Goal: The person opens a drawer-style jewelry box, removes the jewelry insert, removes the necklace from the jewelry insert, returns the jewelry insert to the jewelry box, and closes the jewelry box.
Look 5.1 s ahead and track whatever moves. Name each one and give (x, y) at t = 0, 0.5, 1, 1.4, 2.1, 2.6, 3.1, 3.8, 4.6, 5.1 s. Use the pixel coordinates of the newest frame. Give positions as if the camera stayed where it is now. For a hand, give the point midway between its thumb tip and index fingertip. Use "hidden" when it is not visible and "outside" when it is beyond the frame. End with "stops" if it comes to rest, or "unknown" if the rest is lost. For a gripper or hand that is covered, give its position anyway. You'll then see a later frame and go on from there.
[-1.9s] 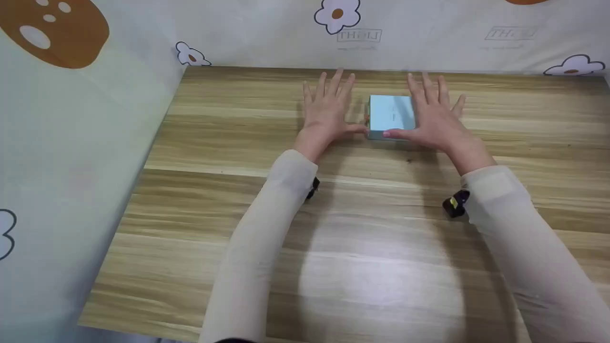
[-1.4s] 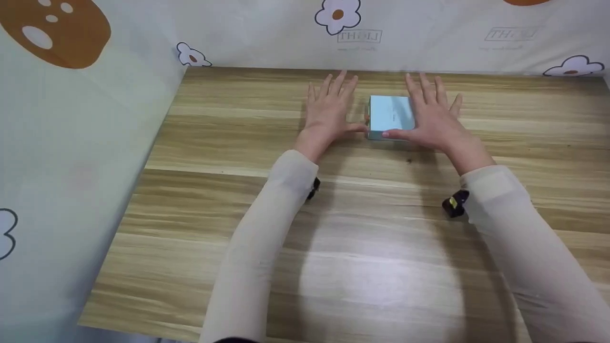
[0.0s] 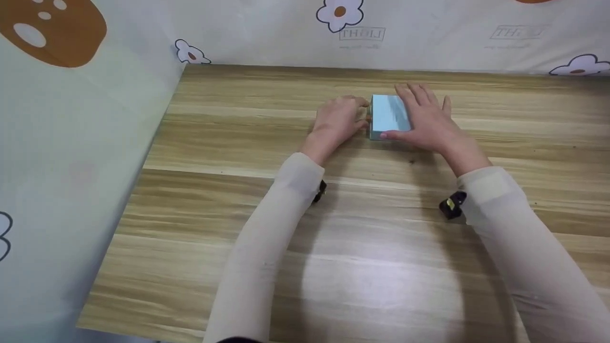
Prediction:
right hand: (385, 112) (383, 120) (386, 122) stops

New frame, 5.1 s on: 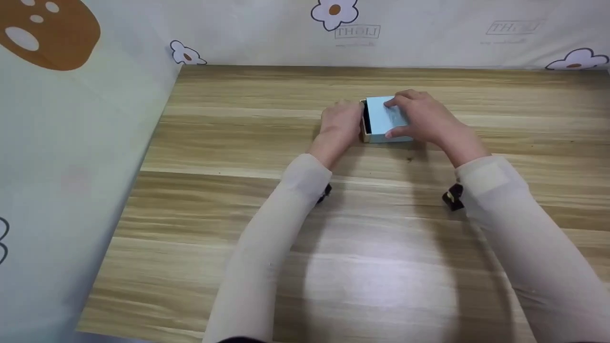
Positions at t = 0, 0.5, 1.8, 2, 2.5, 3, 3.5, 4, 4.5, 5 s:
tan cardboard jewelry box drawer: (365, 121) (365, 121) (360, 123) (360, 123) (360, 123) (358, 122) (357, 122) (356, 123) stops
left hand: (352, 123) (351, 123) (339, 122) (338, 123) (335, 123) (332, 123) (329, 127) (326, 128) (322, 128) (320, 128)

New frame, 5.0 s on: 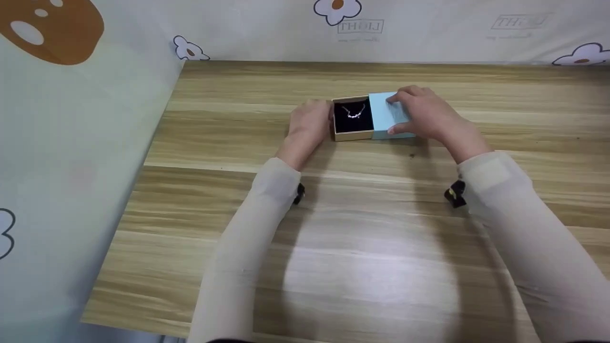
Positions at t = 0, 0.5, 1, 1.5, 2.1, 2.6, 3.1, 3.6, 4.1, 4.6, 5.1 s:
black foam jewelry insert: (354, 116) (354, 116) (354, 116) (354, 116) (364, 114) stops
left hand: (322, 123) (322, 121) (331, 111) (348, 114) (353, 117) (356, 118) (355, 118) (355, 115) stops

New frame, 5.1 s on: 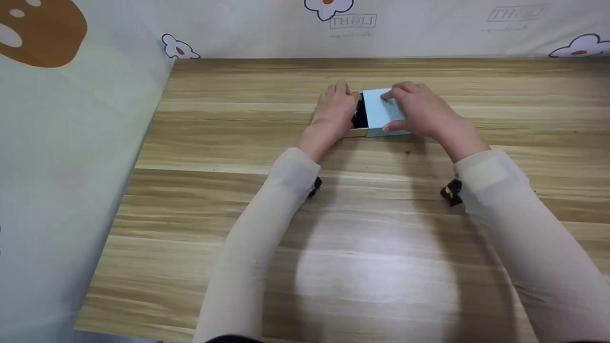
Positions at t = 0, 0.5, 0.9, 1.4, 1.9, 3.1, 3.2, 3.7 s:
black foam jewelry insert: (360, 113) (360, 114) (359, 113) (358, 113) (357, 112) (352, 112) stops
left hand: (349, 110) (351, 110) (351, 112) (352, 111) (351, 109) (345, 101) (344, 100) (342, 94)

